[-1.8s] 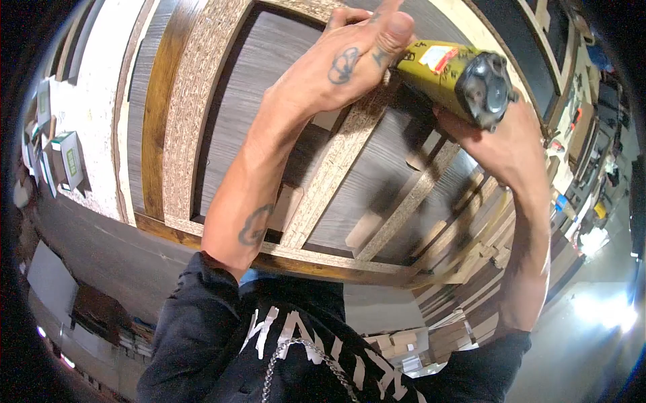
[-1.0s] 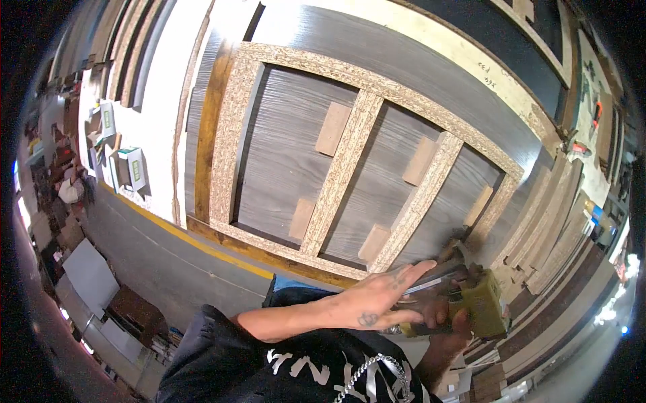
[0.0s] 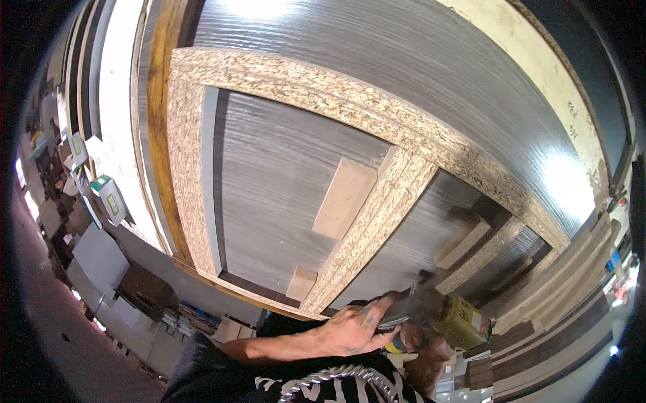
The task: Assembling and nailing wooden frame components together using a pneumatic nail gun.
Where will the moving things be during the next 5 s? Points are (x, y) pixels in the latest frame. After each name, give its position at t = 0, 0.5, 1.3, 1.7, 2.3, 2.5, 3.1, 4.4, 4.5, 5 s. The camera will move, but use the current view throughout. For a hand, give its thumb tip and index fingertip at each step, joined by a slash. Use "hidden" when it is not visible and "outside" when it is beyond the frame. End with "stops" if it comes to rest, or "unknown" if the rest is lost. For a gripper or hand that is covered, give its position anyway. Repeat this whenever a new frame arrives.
yellow pneumatic nail gun: (442, 320) (457, 336) outside outside outside outside outside outside outside outside
strip of metal staples: hidden hidden hidden hidden (64, 319) hidden outside outside outside hidden
left hand: (390, 335)/(387, 296) (398, 356)/(383, 324) (124, 171)/(120, 161) (120, 178)/(115, 165) unknown
right hand: (449, 329)/(430, 312) (473, 335)/(448, 313) outside outside outside outside outside outside outside outside

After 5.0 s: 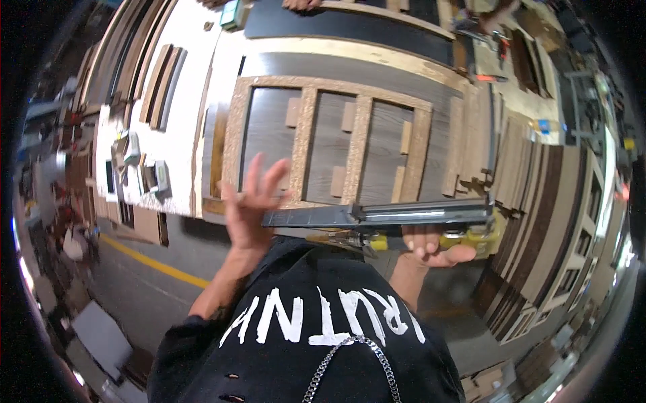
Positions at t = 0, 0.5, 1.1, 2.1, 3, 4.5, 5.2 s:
yellow pneumatic nail gun: (429, 228) (427, 213) (397, 132) (349, 93) (377, 168) (428, 175) (376, 165)
left hand: (217, 181)/(263, 156) (317, 161)/(308, 147) (278, 88)/(271, 77) (257, 86)/(252, 79) (315, 141)/(290, 111) (329, 100)/(315, 75) (320, 104)/(305, 80)
right hand: (461, 260)/(436, 222) (415, 217)/(421, 212) (386, 139)/(391, 126) (345, 106)/(344, 92) (398, 168)/(407, 156) (442, 180)/(447, 186) (363, 189)/(387, 157)

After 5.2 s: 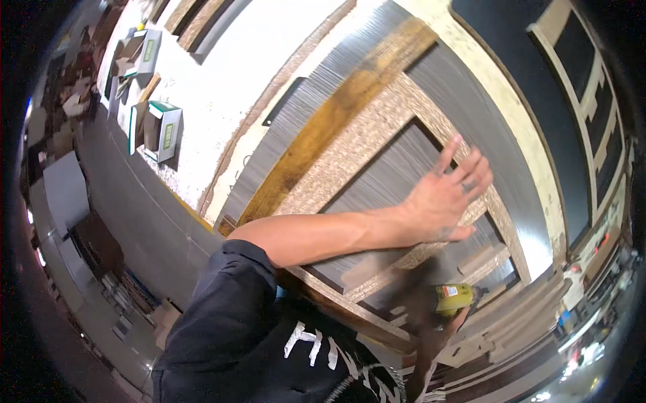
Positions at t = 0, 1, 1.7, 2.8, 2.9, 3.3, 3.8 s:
yellow pneumatic nail gun: (452, 300) (511, 254) (503, 250) (486, 174) (487, 172) (496, 164) (442, 274)
left hand: (475, 225)/(484, 168) (463, 243)/(486, 177) (463, 241)/(490, 172) unknown
right hand: (424, 312)/(467, 302) (504, 265)/(515, 253) (492, 274)/(504, 251) (463, 233)/(485, 169) (468, 236)/(486, 171) (467, 224)/(497, 179) (408, 311)/(429, 281)

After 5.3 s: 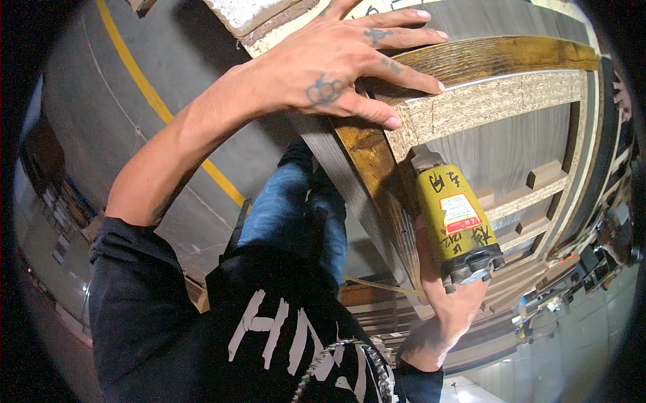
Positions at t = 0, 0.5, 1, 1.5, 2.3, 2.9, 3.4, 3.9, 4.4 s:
yellow pneumatic nail gun: (452, 217) (459, 222) (464, 223) (455, 223) (447, 196) (476, 338) (495, 383) stops
particleboard frame with two crossbars: (500, 207) (500, 207) (500, 207) (500, 207) (500, 207) (502, 229) (506, 228) (506, 313) (483, 199)
left hand: (399, 121)/(435, 84) (399, 116)/(449, 87) (395, 109)/(441, 87) (398, 108)/(435, 88) (406, 115)/(443, 86) (469, 109)/(494, 69) (466, 56)/(472, 14) unknown
right hand: (415, 261)/(448, 211) (422, 254)/(448, 210) (426, 255)/(452, 209) (417, 250)/(450, 212) (415, 240)/(446, 204) (443, 297)/(455, 303) (492, 251)/(490, 254) (480, 337)/(494, 314) (468, 259)/(474, 258)

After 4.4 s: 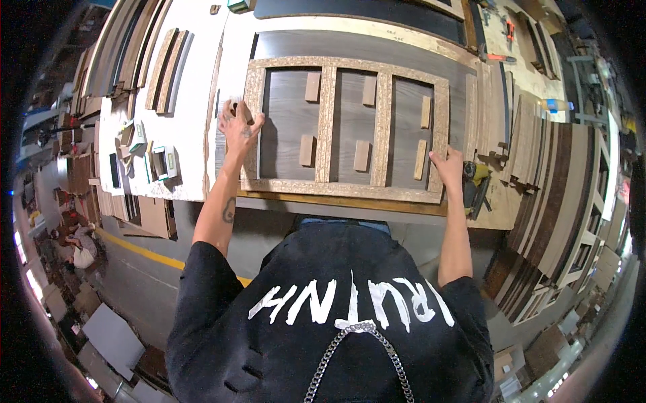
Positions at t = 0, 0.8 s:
particleboard frame with two crossbars: (353, 129) (335, 129)
left hand: (265, 119)/(246, 106) (243, 140)/(217, 131)
right hand: (429, 153)/(445, 146) (453, 186)/(474, 168)

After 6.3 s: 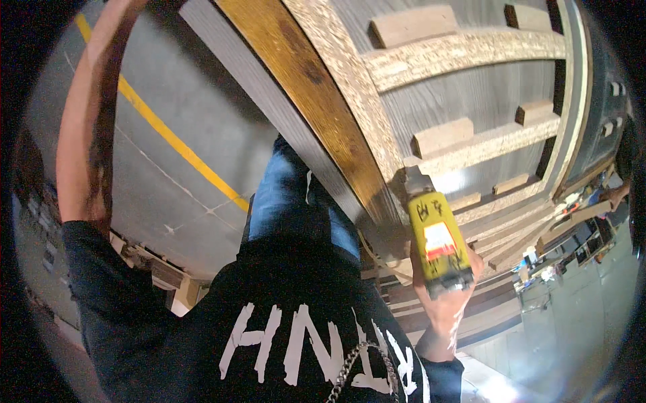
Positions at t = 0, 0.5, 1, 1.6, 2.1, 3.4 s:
yellow pneumatic nail gun: (436, 234) (422, 179) (422, 167) (455, 108) outside (491, 233)
right hand: (404, 258)/(429, 225) (384, 232)/(424, 176) (394, 203)/(422, 164) (373, 146)/(428, 89) (326, 61)/outside (480, 255)/(493, 227)

